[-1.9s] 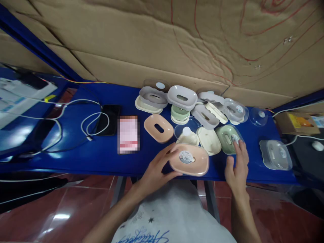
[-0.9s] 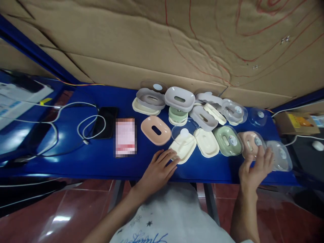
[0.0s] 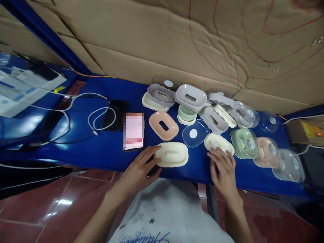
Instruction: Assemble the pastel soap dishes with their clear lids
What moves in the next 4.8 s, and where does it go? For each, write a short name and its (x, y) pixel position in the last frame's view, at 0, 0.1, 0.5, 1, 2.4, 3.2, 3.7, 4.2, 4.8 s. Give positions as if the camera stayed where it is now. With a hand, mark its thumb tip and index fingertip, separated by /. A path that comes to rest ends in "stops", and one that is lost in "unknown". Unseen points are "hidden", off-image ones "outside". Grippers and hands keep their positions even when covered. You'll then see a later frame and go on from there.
peach slotted soap tray: (164, 126) (164, 126) (162, 124) (166, 150) (171, 151) (178, 152) (237, 156) (233, 153) (233, 153)
cream soap dish base: (172, 155) (172, 155) (163, 155) hidden hidden hidden hidden hidden hidden
clear lid with sticker: (195, 133) (195, 133) (195, 133) (195, 133) (172, 149) (179, 150) (242, 156) (236, 153) (236, 153)
cream soap dish base: (219, 144) (213, 150) (213, 150) (213, 150) (213, 150) (213, 150) (212, 145) (178, 148) (176, 155)
grey slotted soap tray: (214, 120) (214, 120) (214, 120) (214, 120) (214, 120) (214, 120) (214, 120) (214, 120) (181, 143)
left hand: (159, 167)/(162, 162) (161, 169)/(161, 164) (154, 166)/(155, 155) (155, 164)/(162, 156) (166, 164)/(167, 148) (171, 164)/(169, 148) (201, 170)/(214, 159) (177, 164)/(179, 160) (172, 153)/(180, 143)
right hand: (213, 163)/(206, 153) (197, 162)/(188, 154) (167, 138)/(163, 133) (176, 166)/(166, 161) (185, 162)/(172, 154) (202, 167)/(210, 149) (230, 164)/(252, 159) (210, 153)/(218, 140) (185, 160)/(178, 151)

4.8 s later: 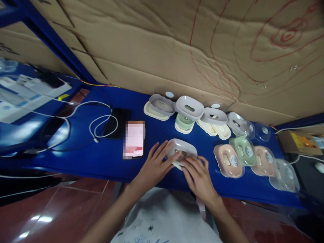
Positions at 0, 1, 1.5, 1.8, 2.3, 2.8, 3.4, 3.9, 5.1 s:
grey slotted soap tray: (181, 151) (165, 160) (163, 158) (161, 156) (172, 157) (171, 163) (169, 165) (171, 162) (171, 165)
clear lid with sticker: (166, 94) (166, 94) (166, 94) (166, 94) (166, 94) (166, 94) (166, 137) (176, 160) (175, 163)
grey slotted soap tray: (163, 105) (156, 106) (171, 141) (179, 161) (195, 145) (192, 153) stops
left hand: (172, 161)/(180, 152) (161, 172)/(165, 164) (159, 171)/(159, 159) (163, 168)/(168, 151) (164, 171)/(169, 163) (165, 175)/(168, 168) (163, 174)/(160, 156) (165, 173)/(165, 151) (167, 174)/(169, 153)
right hand: (184, 169)/(178, 160) (158, 120)/(156, 110) (188, 137)/(184, 134) (188, 144)/(185, 138) (208, 138)/(204, 135) (174, 108)/(169, 97) (175, 136)/(169, 135) (176, 177)/(169, 164) (176, 177)/(168, 165)

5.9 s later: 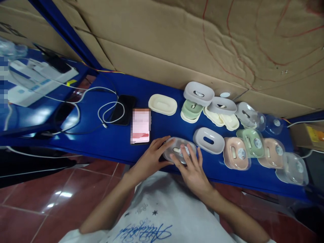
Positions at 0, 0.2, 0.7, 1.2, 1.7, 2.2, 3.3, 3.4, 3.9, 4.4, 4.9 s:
grey slotted soap tray: (179, 151) (179, 149) (179, 148) (141, 82) (145, 86) stops
clear lid with sticker: (181, 150) (181, 149) (181, 147) (141, 77) (145, 82) stops
grey slotted soap tray: (209, 140) (209, 140) (209, 140) (208, 139) (199, 135) (208, 131) (183, 137) stops
cream soap dish base: (163, 105) (163, 105) (163, 105) (163, 105) (163, 105) (180, 136) (166, 137) (166, 137) (166, 137) hidden hidden
black smartphone: (123, 110) (123, 110) (123, 110) (123, 110) (123, 110) (123, 110) (123, 110) (124, 106) (119, 112) (114, 116) (114, 116)
left hand: (171, 160)/(175, 140) (171, 159)/(175, 140) (173, 159)/(174, 138) (144, 94)/(125, 73) (148, 97)/(147, 85) (174, 145)/(185, 142) (132, 119)/(128, 109) (128, 114)/(121, 103) (122, 118)/(119, 110) (169, 150)/(177, 142) (173, 149)/(178, 143)
right hand: (185, 164)/(170, 155) (186, 163)/(170, 154) (181, 163)/(173, 153) (204, 154)/(201, 143) (198, 147)/(193, 139) (207, 145)/(205, 135) (187, 152)/(177, 142) (187, 153)/(176, 142) (186, 152)/(174, 143) (184, 154)/(172, 147) (212, 113)/(206, 104)

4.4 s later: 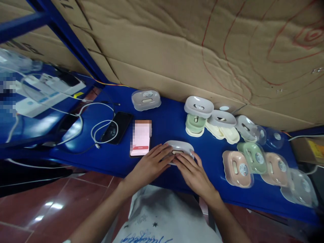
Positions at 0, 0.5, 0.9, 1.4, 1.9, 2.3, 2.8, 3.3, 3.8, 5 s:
grey slotted soap tray: (179, 151) (181, 152) (181, 152) (180, 156) (182, 158) (183, 164) (182, 164) (182, 164) (183, 161) (182, 160)
clear lid with sticker: (224, 108) (224, 108) (226, 107) (206, 154) (184, 155) (185, 160) (185, 161) (185, 162) (186, 159) (184, 158)
left hand: (169, 164)/(177, 156) (173, 163)/(178, 156) (174, 163)/(179, 157) (176, 167)/(177, 154) (175, 166)/(177, 152) (176, 168)/(177, 157) (177, 171)/(178, 159) (176, 171)/(179, 159) (149, 149)/(143, 140) (174, 168)/(180, 159)
right hand: (184, 168)/(172, 160) (212, 128)/(206, 118) (223, 115)/(228, 105) (198, 158)/(192, 154) (187, 170)/(182, 161) (190, 173)/(188, 164) (190, 174)/(191, 160) (192, 174)/(192, 159) (192, 172)/(191, 158) (200, 136)/(200, 125)

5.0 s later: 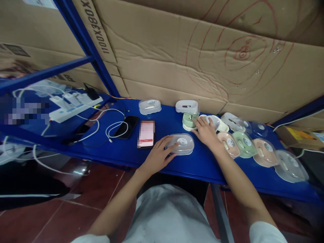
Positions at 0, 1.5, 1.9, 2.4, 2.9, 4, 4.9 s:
grey slotted soap tray: (180, 144) (163, 115) stops
clear lid with sticker: (182, 142) (164, 112) stops
green slotted soap tray: (190, 120) (190, 147) (202, 145) (184, 157) (184, 156) (183, 156) (177, 153)
cream soap dish base: (189, 128) (188, 161) (187, 156) (185, 169) hidden hidden hidden
clear lid with sticker: hidden hidden hidden hidden hidden (185, 152) (177, 150)
grey slotted soap tray: (212, 122) (212, 122) (212, 122) (212, 122) (207, 126) (210, 126) (210, 126)
left hand: (175, 154)/(179, 145) (179, 155)/(186, 139) (184, 167)/(184, 163) (178, 167)/(182, 158) (178, 167)/(181, 160) (177, 165)/(176, 144) (172, 161)/(174, 150)
right hand: (194, 129)/(193, 120) (203, 161)/(196, 156) (204, 158)/(207, 152) (189, 172)/(186, 162) (205, 127)/(197, 120) (196, 167)/(194, 153) (192, 138)/(183, 129)

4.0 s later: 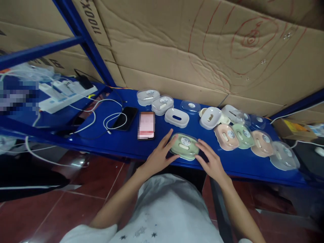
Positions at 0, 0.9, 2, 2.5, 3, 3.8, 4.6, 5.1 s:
green slotted soap tray: (184, 146) (178, 143) (176, 115) stops
clear lid with sticker: (186, 143) (178, 140) (177, 112) stops
grey slotted soap tray: (177, 117) (177, 117) (173, 141) (175, 144) (165, 130) (182, 144) (179, 146) (179, 148)
grey slotted soap tray: (211, 117) (211, 117) (202, 122) (193, 131) stops
cream soap dish base: (224, 119) (224, 119) (224, 119) (219, 116) (188, 146) (183, 156) hidden hidden
clear lid with sticker: (191, 106) (191, 106) (191, 106) (191, 106) (191, 106) (191, 106) (197, 108) (182, 146)
left hand: (178, 156)/(177, 135) (173, 152)/(175, 140) (168, 153)/(174, 147) (169, 155)/(175, 150) (159, 145)/(161, 137) (178, 157)/(184, 152) (172, 154)/(175, 147) (175, 157)/(172, 135)
right hand: (197, 157)/(195, 144) (193, 129)/(184, 120) (203, 131)/(200, 126) (209, 123)/(207, 119) (194, 158)/(185, 152) (191, 157)/(185, 150) (198, 112)/(199, 106) (189, 156)/(187, 143)

